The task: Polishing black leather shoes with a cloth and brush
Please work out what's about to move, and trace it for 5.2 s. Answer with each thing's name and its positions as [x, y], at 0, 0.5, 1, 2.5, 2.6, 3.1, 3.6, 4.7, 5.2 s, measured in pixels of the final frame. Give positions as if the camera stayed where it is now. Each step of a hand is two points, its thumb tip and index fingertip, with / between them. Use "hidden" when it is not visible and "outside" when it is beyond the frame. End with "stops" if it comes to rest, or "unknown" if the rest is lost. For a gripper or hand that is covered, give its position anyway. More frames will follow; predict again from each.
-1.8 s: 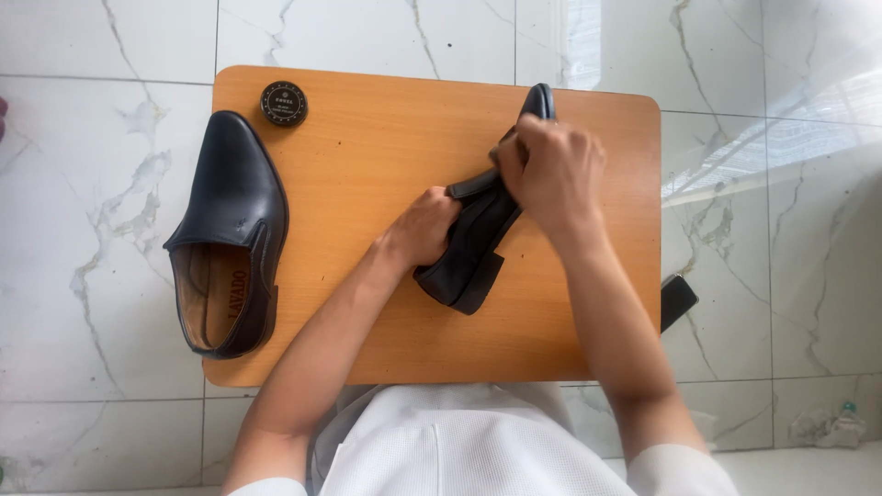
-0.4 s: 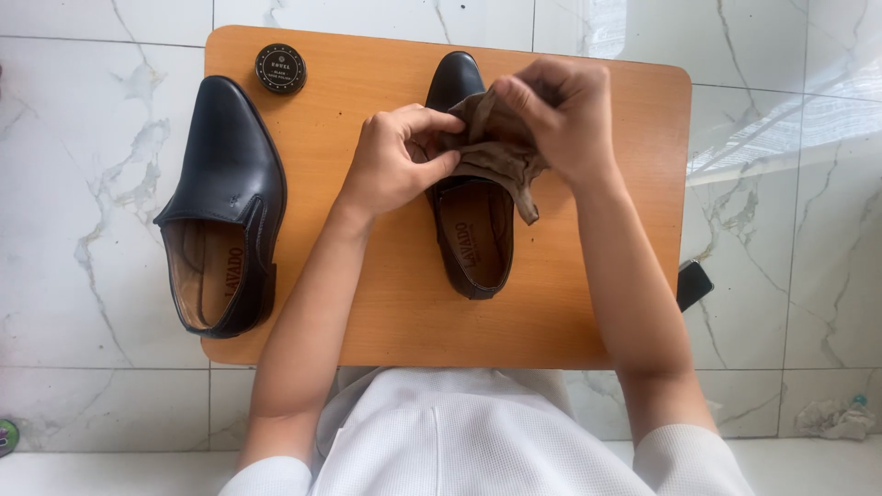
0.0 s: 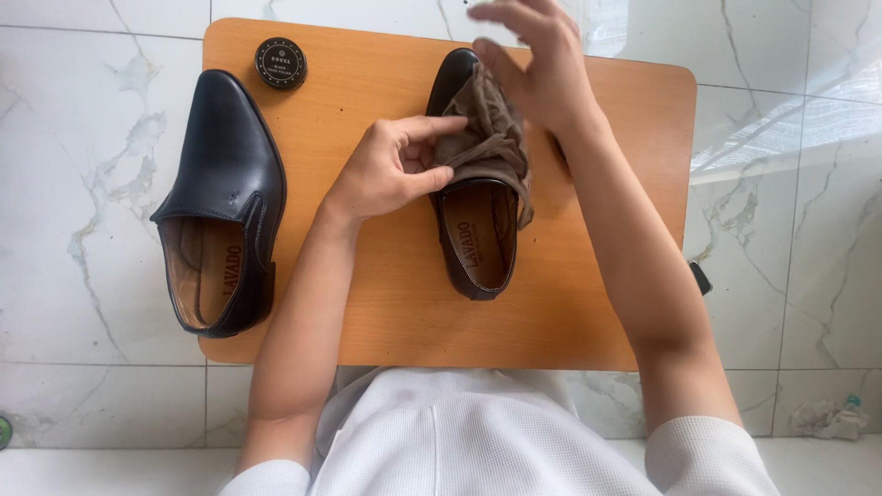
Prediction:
black leather shoe: [471, 182] [471, 182] [471, 182] [467, 211] [465, 210] [458, 218] [458, 219] [507, 202] [443, 225]
brown polishing cloth: [485, 135] [482, 130] [491, 129] [518, 122] [513, 129] [510, 162] [510, 148] [445, 259] [473, 258]
left hand: [450, 174]/[467, 123] [478, 159]/[478, 135] [504, 153]/[497, 120] [414, 205]/[455, 162] [413, 201]/[432, 172] [406, 206]/[416, 189] [416, 205]/[422, 194] [416, 258]/[392, 187] [419, 265]/[386, 195]
right hand: [473, 37]/[472, 13] [486, 182]/[519, 126] [508, 172]/[521, 178] [486, 164]/[480, 116] [479, 179]/[468, 137] [474, 215]/[465, 173] [461, 197]/[468, 166] [426, 306]/[414, 250] [440, 294]/[445, 222]

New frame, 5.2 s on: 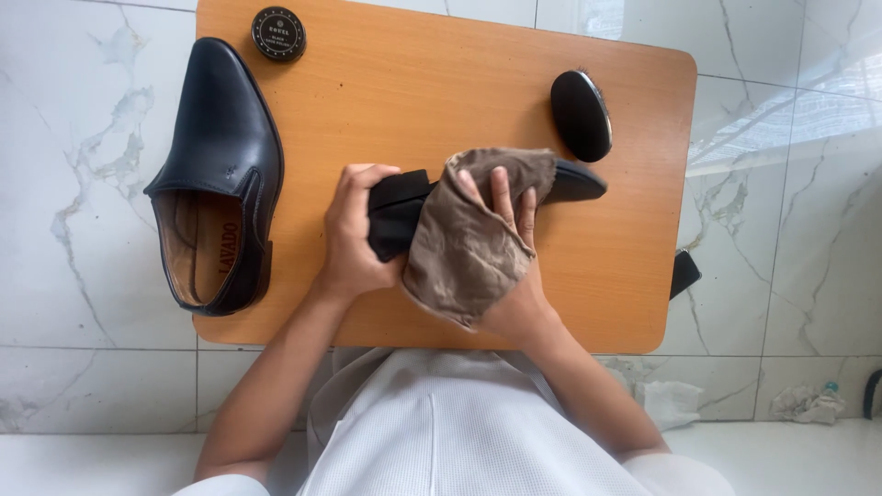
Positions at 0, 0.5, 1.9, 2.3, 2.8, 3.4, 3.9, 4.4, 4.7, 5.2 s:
black leather shoe: [441, 204] [464, 295] [445, 294] [463, 307] [471, 317] [469, 302] [460, 294] [443, 256] [445, 221] [449, 180]
brown polishing cloth: [471, 237] [431, 231] [490, 236] [516, 217] [510, 238] [498, 224] [509, 235] [667, 194] [618, 164] [668, 87]
black oval shoe brush: [582, 116] [582, 116] [582, 116] [582, 116] [582, 116] [582, 116] [582, 116] [582, 116] [582, 116] [563, 70]
left hand: [418, 244]/[385, 171] [422, 161]/[429, 121] [471, 275]/[473, 187] [472, 267]/[463, 251] [430, 279]/[423, 297] [432, 257]/[417, 281] [425, 242]/[401, 278] [407, 200]/[416, 201] [412, 146]/[414, 105] [440, 89]/[455, 68]
right hand: [438, 274]/[443, 201] [437, 257]/[459, 153] [486, 246]/[500, 162] [522, 208]/[522, 183] [503, 234]/[494, 232] [534, 219]/[510, 259] [534, 241]/[545, 291] [687, 156]/[712, 224] [644, 133]/[673, 132] [543, 91]/[587, 38]

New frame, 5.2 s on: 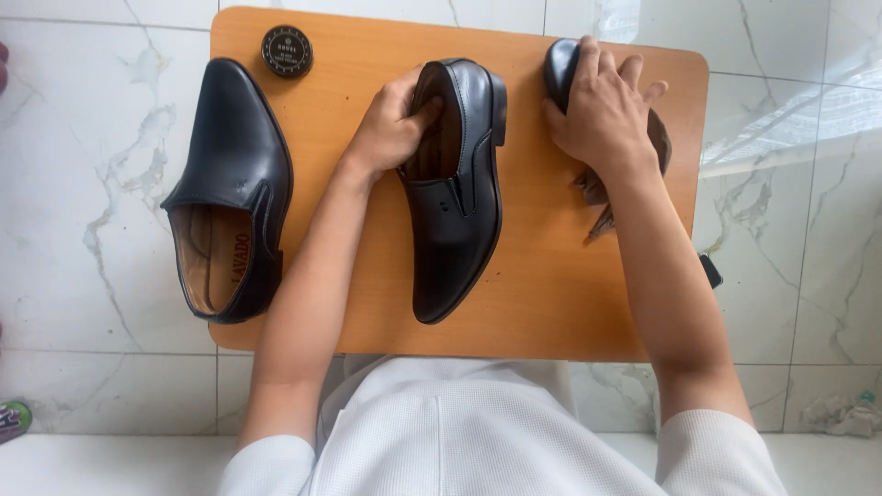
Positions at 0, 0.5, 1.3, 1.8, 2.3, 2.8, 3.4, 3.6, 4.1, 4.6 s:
black leather shoe: [455, 190] [459, 188] [434, 222] [431, 213] [424, 223] [413, 227] [440, 197] [417, 226] [419, 223] [429, 213]
black oval shoe brush: [568, 80] [616, 173] [468, 130] [479, 113] [475, 141] [446, 197] [402, 305] [441, 224] [458, 192] [500, 110]
left hand: [444, 102]/[458, 82] [439, 103]/[455, 83] [470, 113]/[474, 109] [459, 113]/[463, 116] [469, 115]/[487, 100] [470, 111]/[490, 103] stops
right hand: [548, 101]/[592, 48] [604, 179]/[623, 130] [451, 160]/[456, 100] [467, 139]/[457, 84] [433, 178]/[453, 119] [412, 229]/[436, 181] [379, 331]/[398, 289] [414, 260]/[435, 216] [424, 232]/[447, 191] [457, 136]/[489, 99]

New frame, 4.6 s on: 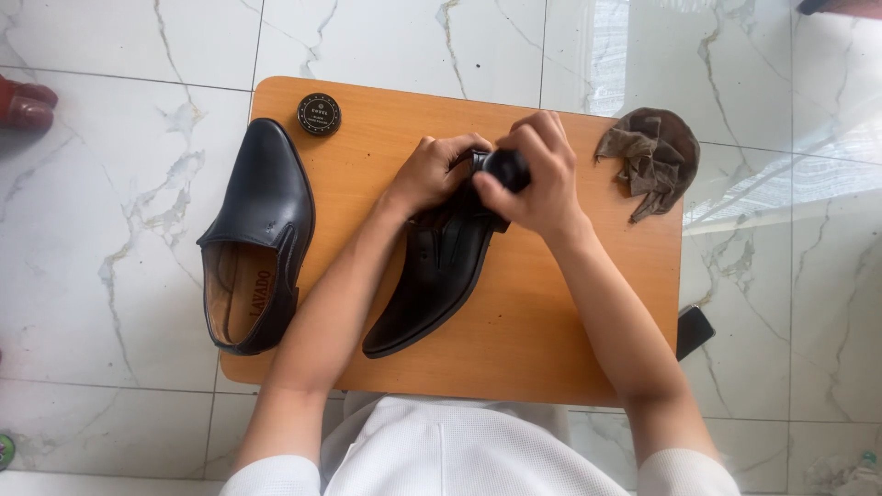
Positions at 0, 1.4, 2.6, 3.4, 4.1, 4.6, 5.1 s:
black oval shoe brush: [507, 168] [513, 151] [526, 149] [508, 154] [514, 160] [512, 164] [519, 161]
left hand: [476, 161]/[493, 155] [480, 160]/[468, 170] [478, 162]/[453, 174] [478, 163]/[476, 173] [484, 166]/[469, 176] stops
right hand: [469, 188]/[496, 158] [520, 134]/[508, 123] [541, 134]/[519, 117] [522, 138]/[503, 122] [516, 147]/[508, 136] [514, 154]/[507, 134] [518, 147]/[507, 129]

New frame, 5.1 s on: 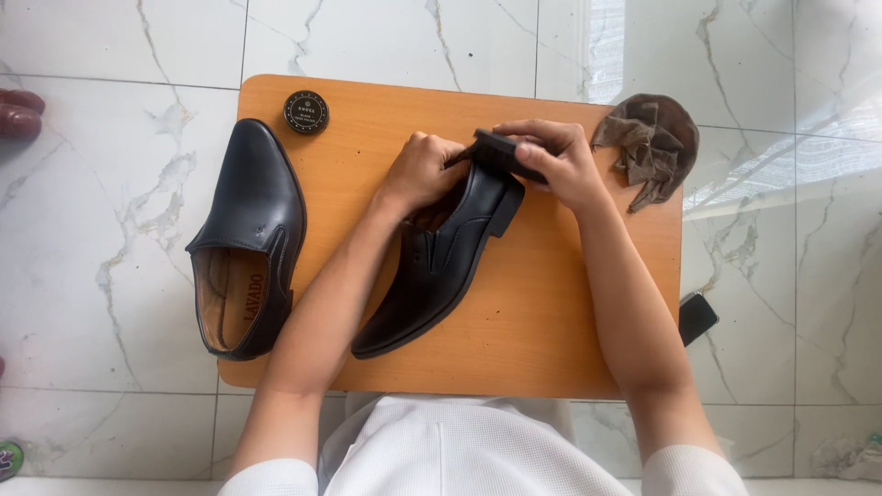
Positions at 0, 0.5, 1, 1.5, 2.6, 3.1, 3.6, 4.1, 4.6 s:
black leather shoe: [438, 252] [436, 250] [437, 250] [461, 267] [442, 244] [472, 255] [465, 255] [457, 257] [452, 252]
black oval shoe brush: [510, 156] [506, 152] [504, 146] [512, 148] [527, 143] [545, 141] [524, 159] [515, 181] [527, 154]
left hand: [479, 160]/[460, 176] [475, 157]/[456, 173] [469, 160]/[462, 166] [494, 199]/[507, 174] [456, 145]/[493, 142] [489, 159]/[502, 150] [492, 157]/[495, 150] [491, 158]/[494, 150] [486, 155]/[488, 152]
right hand: [508, 142]/[497, 123] [515, 145]/[499, 128] [520, 133]/[495, 119] [528, 155]/[496, 118] [536, 150]/[520, 116] [573, 138]/[528, 116] [534, 169]/[502, 125] [509, 191]/[496, 138] [524, 160]/[528, 125]

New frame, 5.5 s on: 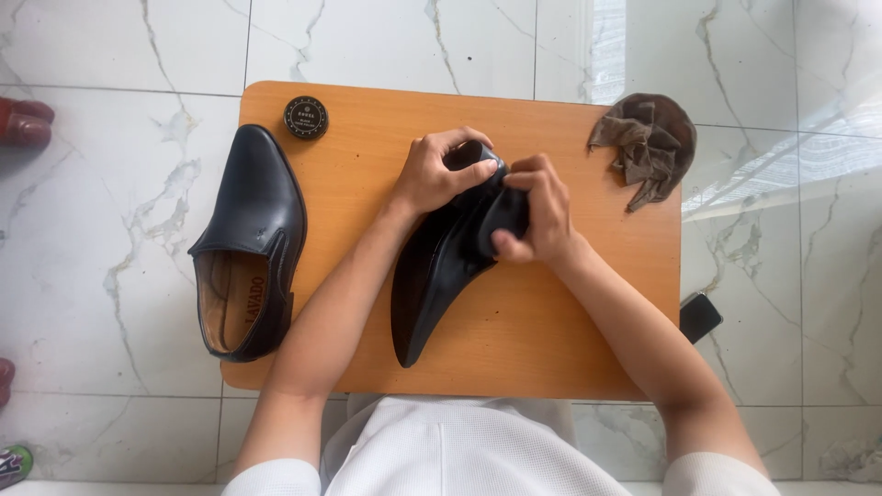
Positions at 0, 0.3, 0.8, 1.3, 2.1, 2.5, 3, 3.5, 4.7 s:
black oval shoe brush: [502, 223] [484, 253] [485, 256] [499, 232] [495, 227] [496, 234] [470, 271] [477, 265] [479, 258]
right hand: [494, 229]/[510, 177] [477, 269]/[493, 208] [476, 280]/[487, 217] [481, 267]/[495, 206] [482, 248]/[500, 193] [482, 258]/[495, 200] [466, 293]/[473, 235] [473, 290]/[477, 232] [472, 280]/[479, 226]

